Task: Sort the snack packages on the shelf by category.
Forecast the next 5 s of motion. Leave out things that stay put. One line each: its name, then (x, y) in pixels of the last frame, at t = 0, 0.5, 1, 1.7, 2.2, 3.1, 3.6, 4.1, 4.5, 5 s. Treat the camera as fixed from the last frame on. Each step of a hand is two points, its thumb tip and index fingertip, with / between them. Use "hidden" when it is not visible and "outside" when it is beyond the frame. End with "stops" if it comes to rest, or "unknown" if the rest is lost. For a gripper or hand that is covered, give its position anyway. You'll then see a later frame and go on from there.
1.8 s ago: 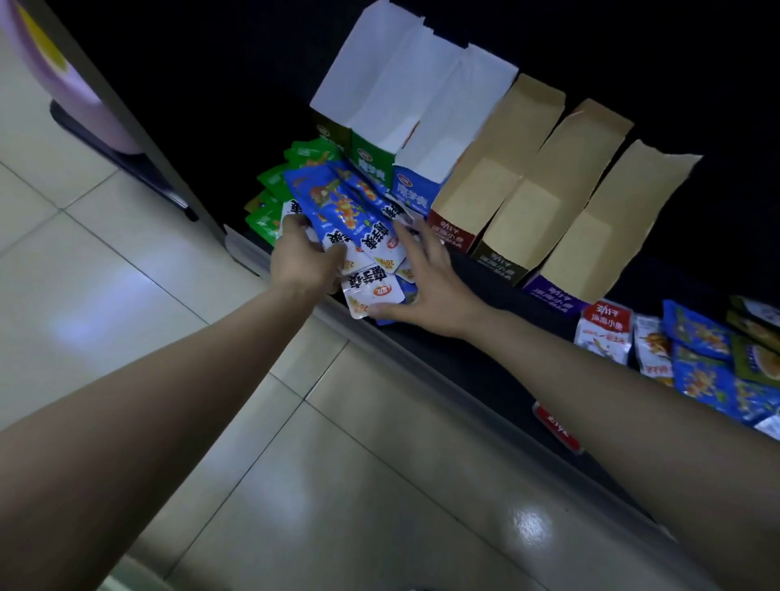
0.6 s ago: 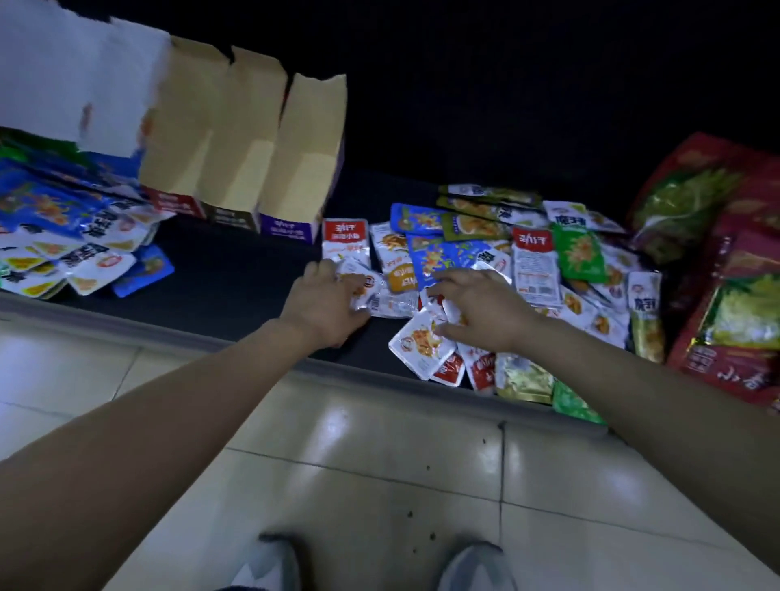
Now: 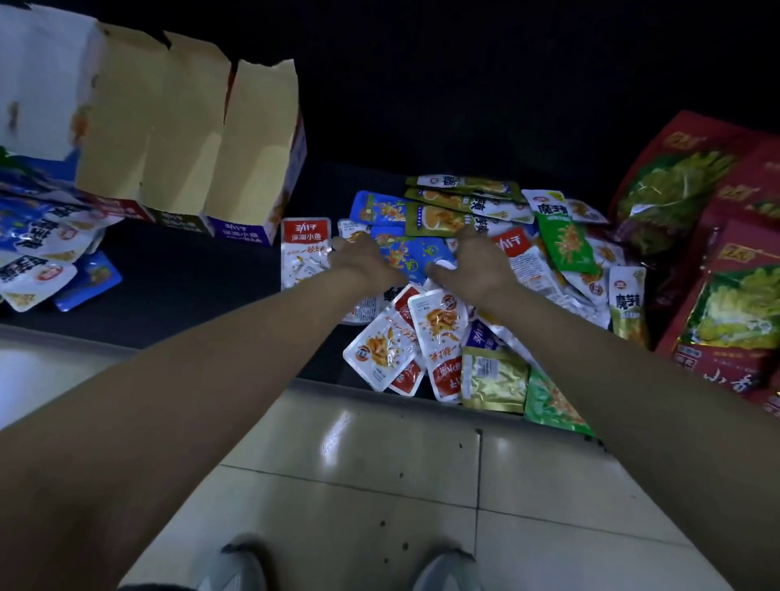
blue konjac snack packets: (412, 256) (359, 248) (335, 238) (359, 262) (356, 265) (320, 285) (228, 289) outside outside outside
gold konjac snack packet: (448, 222) (448, 222) (421, 220) (346, 224) (364, 227) (320, 209) (210, 202) outside outside outside
gold konjac snack packets: (473, 203) (473, 203) (473, 203) (473, 203) (440, 194) (325, 236) (236, 231) (35, 256) outside outside
left hand: (407, 275)/(372, 248) (355, 232)/(336, 225) (326, 223)/(316, 229) (372, 212)/(349, 221) (351, 237)/(342, 226) (323, 222)/(304, 226) (225, 224)/(223, 214) outside outside outside
right hand: (426, 266)/(457, 241) (391, 245)/(388, 243) (422, 237)/(434, 187) (382, 244)/(364, 224) (454, 196)/(461, 188) (359, 255)/(352, 204) (243, 247)/(242, 223) (14, 261)/(39, 217) outside outside

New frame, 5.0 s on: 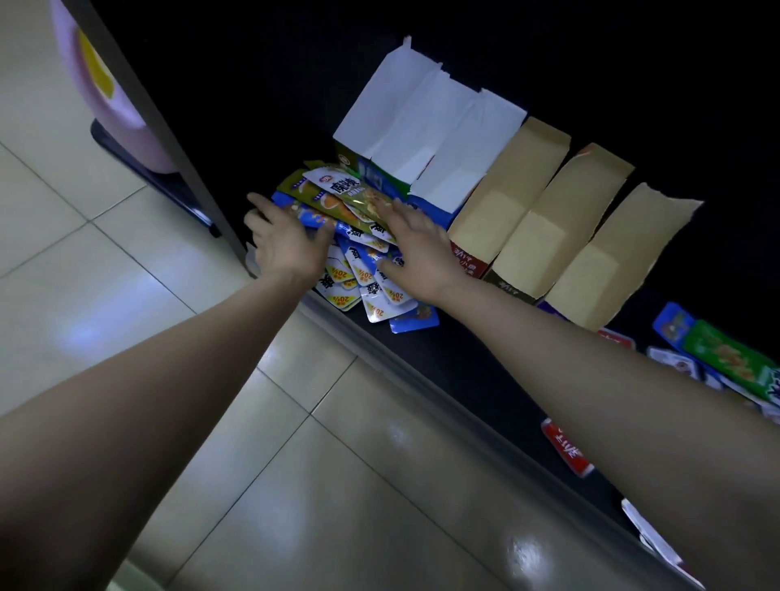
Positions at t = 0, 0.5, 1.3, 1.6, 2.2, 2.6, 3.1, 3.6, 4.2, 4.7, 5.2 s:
blue konjac snack packets: (327, 222) (344, 235) hidden hidden hidden hidden hidden hidden hidden hidden hidden
gold konjac snack packet: (331, 205) (359, 220) hidden hidden hidden hidden hidden hidden hidden hidden hidden
green konjac snack packet: (735, 362) (735, 362) (723, 356) (731, 344) (663, 336) (621, 332) (633, 318) (748, 373) (741, 387) (728, 357) (713, 355)
blue konjac snack packet: (674, 323) (674, 323) (674, 323) (674, 323) (692, 331) (657, 374) (652, 376) (776, 457) (777, 460) (748, 481) (732, 477)
green konjac snack packet: outside outside outside outside outside outside outside outside outside (755, 426) (741, 425)
left hand: (330, 220)/(251, 193) (504, 276)/(514, 266) (699, 425)/(680, 409) (767, 364)/(732, 392) unknown
right hand: (379, 257)/(380, 198) (556, 309)/(533, 291) (757, 407)/outside outside (742, 369)/(740, 369) (740, 453)/(715, 424) outside outside outside outside outside

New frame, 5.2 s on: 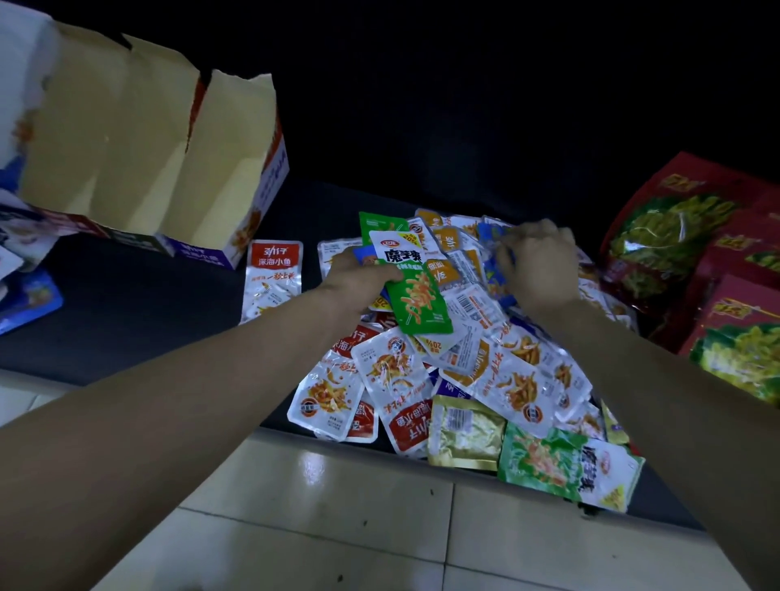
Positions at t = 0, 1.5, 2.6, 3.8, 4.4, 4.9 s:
green konjac snack packet: (412, 283) outside hidden hidden hidden hidden
blue konjac snack packet: (496, 256) outside outside hidden hidden hidden
orange and white fish snack packet: hidden hidden hidden hidden (486, 342) (467, 320)
red and white fish snack packets: hidden hidden hidden (339, 379) (350, 374) (315, 362)
left hand: (402, 272)/(384, 259) outside outside (372, 382)/(387, 282) (404, 347)/(421, 274) (316, 373)/(302, 275)
right hand: (505, 251)/(505, 257) outside outside (421, 388)/(440, 297) (478, 370)/(498, 300) (450, 347)/(489, 284)

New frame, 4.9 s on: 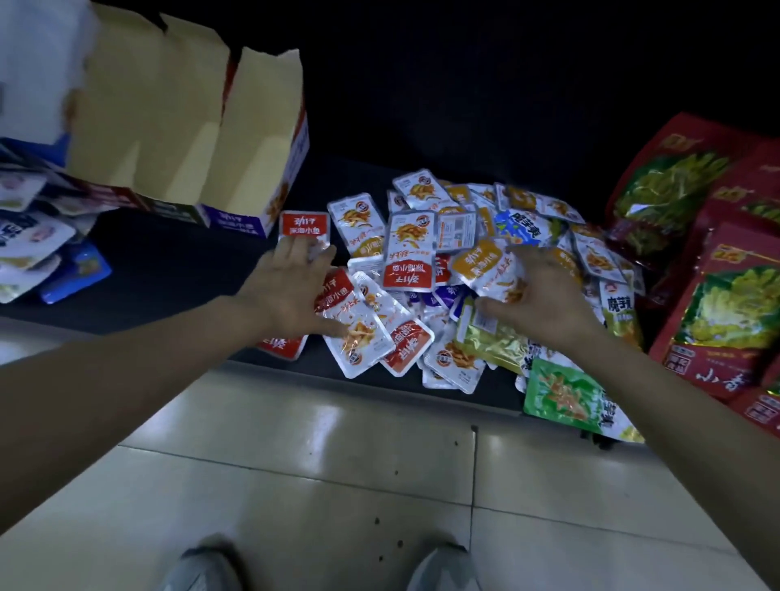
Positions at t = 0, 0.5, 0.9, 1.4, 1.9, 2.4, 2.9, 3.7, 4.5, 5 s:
orange and white fish snack packet: (490, 271) (363, 308) (388, 267) (363, 265) (376, 246) (367, 200) (306, 230) (299, 165) stops
red and white fish snack packets: (347, 319) (346, 322) (348, 308) (333, 325) (337, 264) (330, 247) (291, 239) hidden hidden hidden
red and white fish snack packet: hidden hidden hidden (362, 323) (362, 323) (362, 323) (362, 323) (333, 240) (320, 215) (302, 230)
left hand: (350, 328)/(331, 240) (327, 314)/(288, 270) (320, 289)/(291, 271) (338, 305)/(308, 261) (344, 294)/(315, 247) (326, 275)/(299, 220) (307, 307)/(299, 261) (353, 306)/(363, 270) (344, 261)/(352, 230) (368, 275)/(357, 228)
right hand: (474, 299)/(506, 242) (356, 313)/(397, 270) (385, 260)/(396, 259) (359, 265)/(401, 230) (371, 231)/(418, 210) (379, 190)/(410, 183) (338, 291)/(334, 220) (376, 315)/(372, 246) (390, 264)/(394, 207) (392, 260)/(408, 203)

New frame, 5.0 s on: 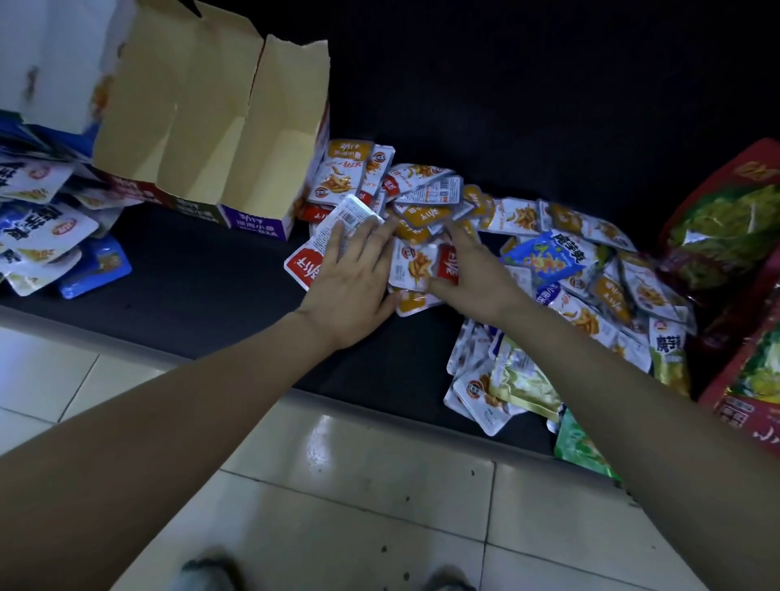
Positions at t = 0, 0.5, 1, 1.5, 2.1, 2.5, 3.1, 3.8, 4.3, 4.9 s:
red and white fish snack packet: (331, 241) (319, 240) (318, 235) (307, 230) (316, 237) stops
red and white fish snack packet: (505, 289) (503, 298) (448, 231) (341, 160) stops
orange and white fish snack packet: hidden (414, 253) (390, 270) (390, 270) (380, 237) (369, 253) (373, 285) stops
blue konjac snack packet: (551, 257) (551, 257) (551, 257) (551, 257) (490, 269) (483, 267) (502, 243) (351, 190) (338, 207) (338, 207)
purple and white fish snack packet: hidden hidden hidden hidden (516, 313) (524, 315) (571, 301) (398, 199) (426, 207) (426, 207)
purple and white fish snack packets: hidden (478, 371) (478, 371) (478, 371) (478, 371) (478, 371) (478, 371) (478, 371) (480, 363) (465, 345)
left hand: (395, 292)/(388, 240) (380, 298)/(392, 277) (329, 305)/(302, 258) (326, 262)/(318, 226) (380, 293)/(395, 265) (444, 291)/(464, 261) (494, 270)/(475, 215) (361, 242)/(359, 203) (471, 337)/(448, 334) (477, 310)/(446, 287)
right hand: (423, 278)/(444, 217) (483, 285)/(510, 246) (475, 187)/(471, 206) (416, 225)/(416, 194) (487, 312)/(490, 260) (502, 322)/(526, 256) (539, 319)/(569, 261) (403, 216)/(422, 170) (511, 367)/(518, 302) (531, 391)/(538, 312)

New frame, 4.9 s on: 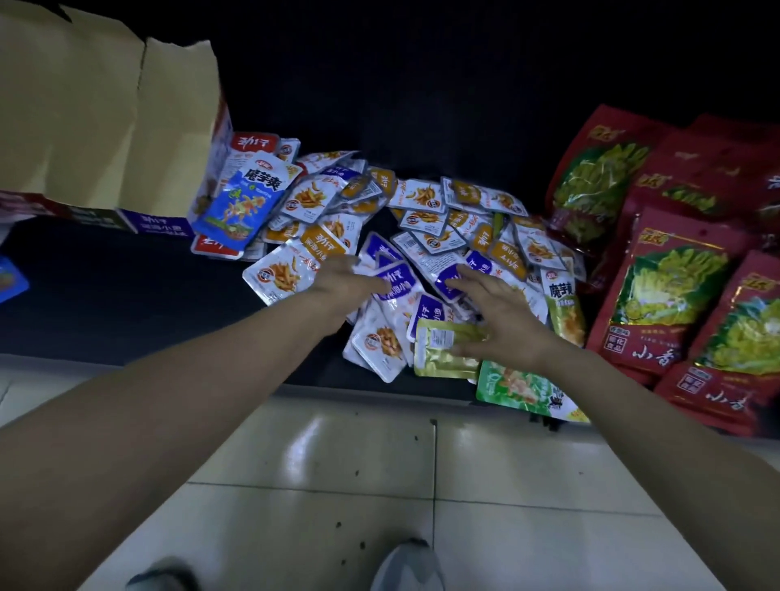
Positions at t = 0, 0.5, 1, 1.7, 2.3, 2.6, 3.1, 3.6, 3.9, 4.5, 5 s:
blue konjac snack packet: (247, 201) (247, 201) (247, 201) (247, 201) (247, 201) (228, 230) (249, 235) (145, 227) (66, 264) outside outside
purple and white fish snack packets: (384, 314) (319, 261) (288, 178) (270, 178) (267, 176) (279, 168) (302, 170) stops
left hand: (390, 281)/(364, 266) (299, 229)/(304, 231) (228, 188)/(232, 170) (258, 247)/(253, 196) (223, 259)/(209, 239) (241, 243)/(198, 213) (230, 232)/(227, 239) (72, 223)/(61, 229) (33, 272)/(41, 260) outside outside
right hand: (447, 347)/(445, 276) (320, 258)/(323, 256) (299, 179)/(312, 171) (339, 208)/(343, 177) (281, 231)/(272, 185) (273, 238)/(243, 177) (292, 240)/(265, 200) (202, 202)/(224, 209) (79, 256)/(77, 208) outside outside

